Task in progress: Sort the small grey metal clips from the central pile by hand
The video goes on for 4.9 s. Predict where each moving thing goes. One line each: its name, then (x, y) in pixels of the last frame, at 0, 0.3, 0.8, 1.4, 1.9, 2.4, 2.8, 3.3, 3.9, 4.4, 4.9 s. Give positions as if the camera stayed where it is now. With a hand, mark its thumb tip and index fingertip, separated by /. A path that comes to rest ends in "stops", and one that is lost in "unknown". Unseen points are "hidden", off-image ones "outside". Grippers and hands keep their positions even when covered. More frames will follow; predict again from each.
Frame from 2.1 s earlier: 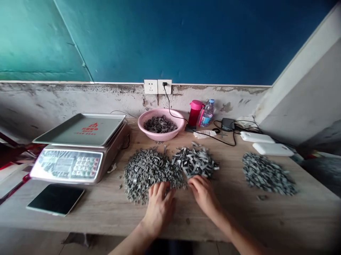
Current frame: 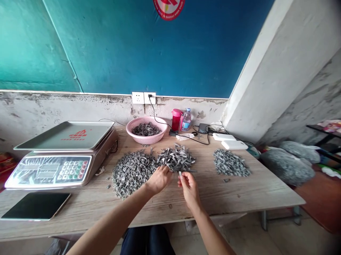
small grey clip strip: (180, 174) (175, 170) (164, 181) (156, 179) (156, 179) (155, 170) (157, 168) (155, 163) (155, 171) (156, 169) (160, 165)
left hand: (171, 177)/(172, 178) (171, 168)/(171, 168) (163, 181)/(162, 183) (150, 179)/(150, 175) (154, 181)/(152, 176) (156, 182)/(154, 166) (161, 172)/(158, 164) (154, 167)/(155, 164) (158, 173)/(159, 170) (158, 168)/(161, 166) (160, 167)/(161, 165)
right hand: (181, 176)/(180, 176) (175, 173)/(174, 171) (166, 181)/(166, 184) (156, 177)/(157, 180) (155, 179)/(158, 183) (156, 176)/(155, 172) (157, 164)/(159, 166) (158, 162)/(156, 161) (158, 171)/(162, 170) (157, 169)/(164, 168) (163, 161)/(166, 162)

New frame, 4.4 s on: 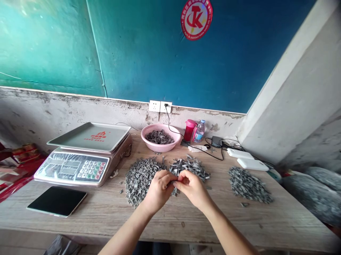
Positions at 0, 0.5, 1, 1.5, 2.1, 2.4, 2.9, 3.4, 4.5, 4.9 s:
small grey clip strip: (173, 181) (176, 177) (191, 184) (200, 184) (187, 194) (187, 196) (185, 194) (190, 202) outside (189, 211)
left hand: (175, 180)/(178, 179) (176, 179)/(176, 177) (187, 187)/(189, 188) (189, 192)/(190, 183) (184, 199)/(183, 194) (187, 200)/(185, 200) (186, 195)/(179, 191) (188, 202)/(187, 196) outside (191, 215)/(190, 211)
right hand: (174, 181)/(180, 182) (180, 174)/(181, 174) (197, 181)/(195, 181) (201, 177)/(198, 178) (188, 191)/(186, 191) (189, 194)/(190, 195) (191, 193)/(190, 196) (197, 203)/(191, 201) outside/(186, 235) (192, 209)/(187, 198)

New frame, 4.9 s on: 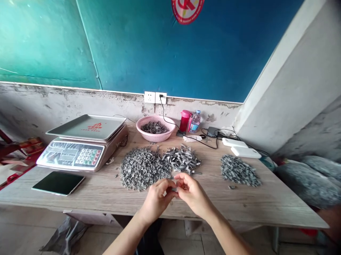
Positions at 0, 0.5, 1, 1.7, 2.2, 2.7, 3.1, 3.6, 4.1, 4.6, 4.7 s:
small grey clip strip: (175, 189) (177, 183) (199, 183) hidden hidden hidden hidden hidden hidden hidden hidden
small grey clip strip: hidden hidden hidden (176, 177) (183, 182) (173, 174) (171, 177) (170, 173) (170, 181) (170, 186) (169, 185)
left hand: (177, 192)/(176, 189) (176, 185)/(176, 183) (172, 186)/(176, 184) (167, 175)/(170, 174) (172, 175)/(172, 174) (171, 175)/(169, 175) (171, 179)/(167, 177) (169, 178)/(168, 178) (167, 181)/(164, 173) (169, 187)/(167, 175) (169, 187)/(167, 175)
right hand: (178, 188)/(174, 179) (180, 181)/(179, 179) (203, 182)/(201, 183) (180, 178)/(178, 181) (182, 184)/(183, 187) (174, 175)/(174, 176) (171, 177)/(172, 178) (172, 175)/(172, 176) (170, 181)/(172, 187) (169, 185)/(173, 192) (170, 184)/(173, 192)

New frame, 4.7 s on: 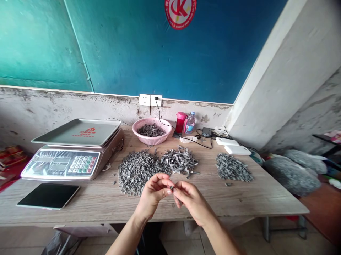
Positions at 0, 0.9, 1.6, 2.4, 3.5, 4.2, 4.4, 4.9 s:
left hand: (172, 190)/(169, 179) (171, 188)/(172, 185) (174, 193)/(176, 190) (175, 191)/(179, 188) (171, 186)/(170, 186) (172, 185)/(170, 183) (172, 187)/(172, 183) (170, 189)/(171, 188)
right hand: (172, 188)/(175, 195) (177, 185)/(174, 181) (177, 191)/(178, 192) (177, 189)/(182, 186) (177, 183)/(176, 183) (180, 185)/(174, 182) (179, 186)/(174, 181) (175, 189)/(172, 179)

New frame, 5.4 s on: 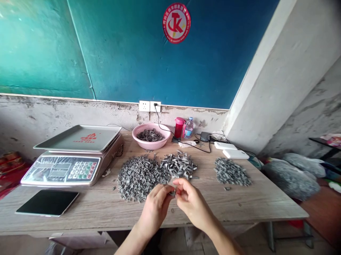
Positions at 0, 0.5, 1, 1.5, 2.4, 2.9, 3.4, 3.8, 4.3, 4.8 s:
small grey clip strip: (174, 192) (173, 195) (171, 193) (173, 200) hidden hidden hidden hidden hidden hidden
small grey clip strip: hidden hidden hidden hidden hidden (178, 164) (173, 184) (166, 185) (165, 189) hidden
left hand: (171, 195)/(175, 192) (171, 198)/(175, 193) (168, 194)/(171, 191) (173, 201)/(175, 200) (165, 185)/(167, 186) (165, 179)/(167, 178) (164, 185)/(162, 184) (162, 186)/(160, 179) (161, 192)/(166, 183) (164, 196)/(170, 185)
right hand: (177, 194)/(173, 184) (175, 195)/(173, 185) (174, 191)/(174, 184) (176, 200)/(176, 198) (178, 173)/(173, 177) (177, 163)/(179, 165) (171, 179)/(174, 181) (168, 187)/(170, 186) (165, 190)/(169, 192) (166, 188)/(169, 190)

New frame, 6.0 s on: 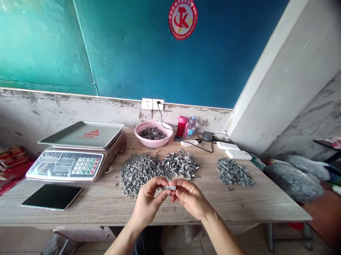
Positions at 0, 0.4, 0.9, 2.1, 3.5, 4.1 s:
small grey clip strip: (170, 188) (168, 192) (168, 195) (169, 191) (167, 186) (170, 186)
left hand: (169, 190)/(168, 186) (171, 196)/(171, 193) (171, 200)/(169, 188) (171, 194)/(170, 177) (162, 187)/(160, 186) (168, 187)/(164, 182)
right hand: (175, 191)/(171, 185) (175, 189)/(174, 191) (176, 194)/(177, 196) (174, 191)/(176, 186) (172, 184)/(170, 184) (175, 184)/(174, 186)

